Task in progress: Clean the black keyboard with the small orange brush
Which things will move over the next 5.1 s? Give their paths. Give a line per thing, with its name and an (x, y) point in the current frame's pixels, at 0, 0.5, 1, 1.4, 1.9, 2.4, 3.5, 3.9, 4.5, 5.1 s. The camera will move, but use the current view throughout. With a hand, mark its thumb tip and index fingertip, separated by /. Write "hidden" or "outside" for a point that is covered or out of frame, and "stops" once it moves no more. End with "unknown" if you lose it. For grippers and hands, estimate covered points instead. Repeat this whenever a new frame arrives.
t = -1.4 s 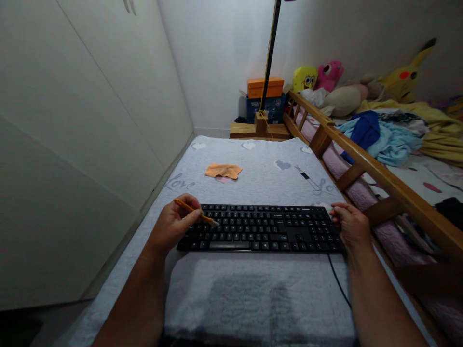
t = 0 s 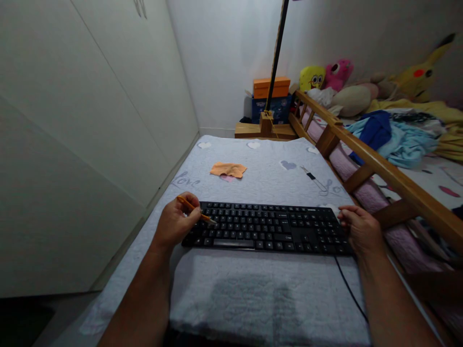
small orange brush: (198, 212) (177, 207) (178, 208) (174, 203) (185, 205) (169, 205) (180, 204) (169, 203) (178, 201) (173, 202)
left hand: (200, 208)/(197, 208) (183, 204)/(180, 201) (182, 205)/(180, 201) (180, 200)/(173, 195) (189, 201)/(183, 198) (175, 202)/(170, 201) (184, 201)/(179, 195) (172, 198)/(168, 196) (182, 194)/(180, 193) (176, 194)/(175, 190)

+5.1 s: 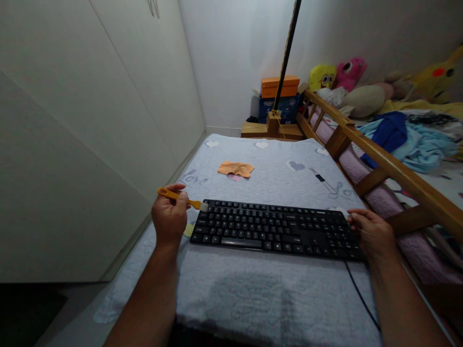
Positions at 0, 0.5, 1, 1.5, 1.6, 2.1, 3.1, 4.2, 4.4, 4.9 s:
small orange brush: (183, 200) (186, 202) (193, 201) (192, 201) (193, 202) (192, 197) (193, 195) (201, 197) (201, 197) (205, 197)
left hand: (186, 192)/(184, 188) (188, 195)/(188, 191) (196, 194)/(194, 192) (196, 193)/(195, 193) (196, 193)/(195, 193) (198, 191)/(196, 190) (199, 191)/(197, 192) (205, 195)/(203, 194) (206, 194)/(204, 193) (209, 197)/(208, 196)

